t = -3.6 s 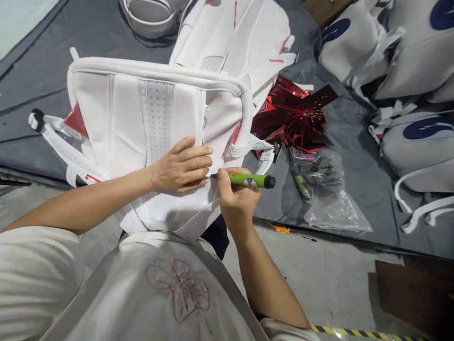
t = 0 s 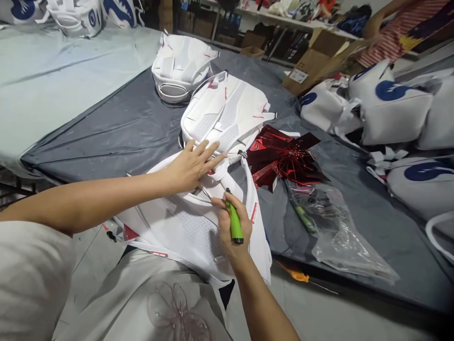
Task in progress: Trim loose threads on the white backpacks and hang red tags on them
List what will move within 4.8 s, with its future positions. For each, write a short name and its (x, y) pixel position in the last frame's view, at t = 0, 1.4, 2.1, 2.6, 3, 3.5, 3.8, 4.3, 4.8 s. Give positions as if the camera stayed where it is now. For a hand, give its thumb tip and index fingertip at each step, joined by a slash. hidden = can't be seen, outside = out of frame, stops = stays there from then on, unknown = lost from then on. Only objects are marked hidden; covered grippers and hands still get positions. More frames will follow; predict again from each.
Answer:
white shark-print backpack: (195, 223) (187, 217) (187, 217) (184, 215) (183, 216) (182, 215) (183, 215) (172, 219) (176, 219)
green thread trimmer pen: (234, 218) (216, 195) (214, 197) (211, 196) (211, 196) (212, 198) (210, 197) (202, 198) (210, 202)
left hand: (202, 184)/(225, 154) (202, 173)/(217, 152) (201, 171)/(217, 151) (202, 171)/(216, 151) (201, 172)/(217, 151) (201, 171)/(216, 151) (201, 170)/(217, 152) (199, 172)/(214, 152) (180, 179)/(208, 149)
right hand: (220, 211)/(225, 195) (212, 198)/(206, 191) (208, 198)/(202, 193) (207, 197)/(201, 192) (206, 197)/(202, 191) (204, 196)/(203, 192) (204, 196)/(202, 191) (200, 197)/(199, 193) (203, 199)/(201, 197)

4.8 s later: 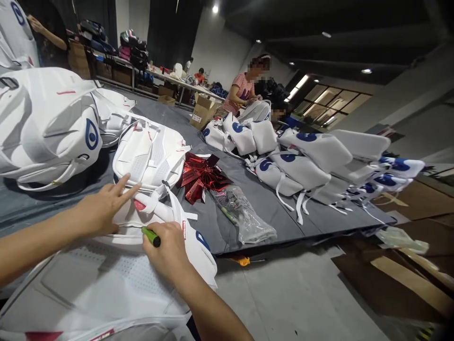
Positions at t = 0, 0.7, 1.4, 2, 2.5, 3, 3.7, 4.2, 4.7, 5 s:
white shark-print backpack: (117, 275) (143, 268) (140, 270) (134, 267) (127, 271) (119, 271) (106, 271) (119, 258) (127, 253) (127, 255)
green thread trimmer pen: (151, 236) (141, 239) (132, 233) (127, 231) (123, 234) (123, 236) (121, 227) (263, 244) hidden hidden
clear plastic bag of cards: (243, 216) (243, 216) (243, 216) (243, 216) (243, 216) (243, 216) (243, 216) (243, 216) (230, 217) (229, 221)
left hand: (116, 224)/(139, 186) (107, 221)/(121, 185) (111, 218)/(122, 184) stops
right hand: (143, 237)/(142, 235) (131, 242)/(127, 238) (123, 232)/(122, 227) (121, 235)/(117, 227) (117, 238)/(111, 228) (115, 238)/(113, 231) (115, 233)/(114, 229) (263, 241)/(260, 237) (225, 205)/(226, 205) (226, 208)/(228, 208)

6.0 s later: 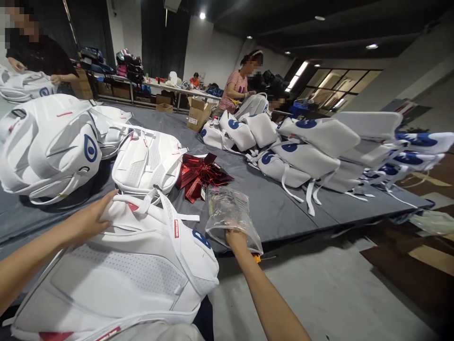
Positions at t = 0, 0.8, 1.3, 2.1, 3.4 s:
white shark-print backpack: (124, 270) (112, 276) (112, 276) (112, 276) (104, 277)
green thread trimmer pen: hidden (197, 241) (178, 241) (169, 233) (127, 237)
black card with pink bear: hidden (178, 249) (146, 241) (123, 235) hidden
left hand: (109, 218)/(116, 192) (152, 237)/(154, 224) (142, 234)/(140, 237) (115, 256)/(121, 237) (101, 248)/(89, 220)
right hand: (229, 230)/(224, 221) (178, 233)/(180, 236) (159, 238)/(157, 237) (148, 230)/(148, 232) (127, 236)/(125, 235)

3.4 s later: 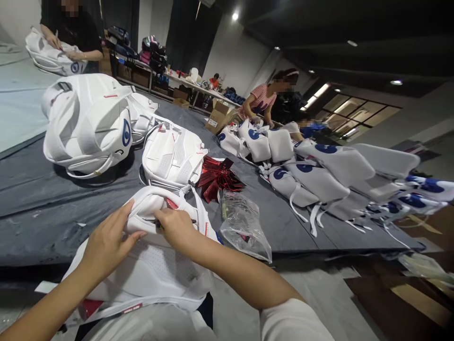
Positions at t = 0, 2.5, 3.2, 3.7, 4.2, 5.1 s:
white shark-print backpack: (142, 256) (322, 214) (290, 213) stops
white shark-print backpack: (174, 156) (174, 156) (174, 156) (161, 234) (158, 222) (147, 234)
green thread trimmer pen: (158, 223) hidden (260, 205) (228, 210) (212, 225) (203, 239)
left hand: (143, 229)/(134, 201) (192, 181)/(192, 165) (175, 193)/(178, 172) (177, 303)/(173, 265) (176, 290)/(178, 264) (186, 196)/(174, 186)
right hand: (159, 223)/(156, 221) (313, 219)/(311, 218) (257, 203)/(259, 201) (221, 206)/(219, 197) (202, 230)/(207, 220) (195, 236)/(199, 215)

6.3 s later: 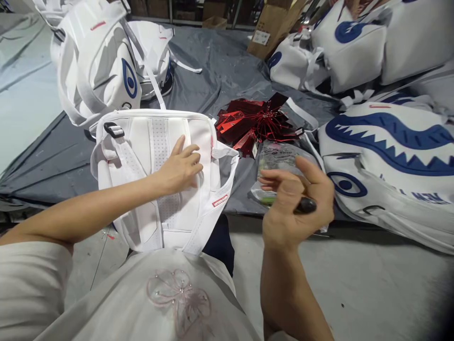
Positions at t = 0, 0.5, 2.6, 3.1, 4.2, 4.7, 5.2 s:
white shark-print backpack: (162, 180) (154, 174) (144, 209) (179, 231) (181, 207) (180, 210) (184, 205)
green thread trimmer pen: (294, 203) (224, 195) (252, 239) (188, 218) (214, 172) (196, 169) (197, 169)
left hand: (194, 179)/(195, 170) (194, 178)/(191, 182) (181, 200)/(165, 185) (175, 177)/(189, 142) (182, 173)/(190, 142) (181, 175)/(188, 143) (178, 169)/(188, 145)
right hand: (286, 177)/(291, 157) (209, 186)/(210, 185) (213, 219)/(230, 189) (180, 205)/(176, 190) (199, 172)/(203, 158) (196, 170)/(192, 156) (198, 175)/(195, 155)

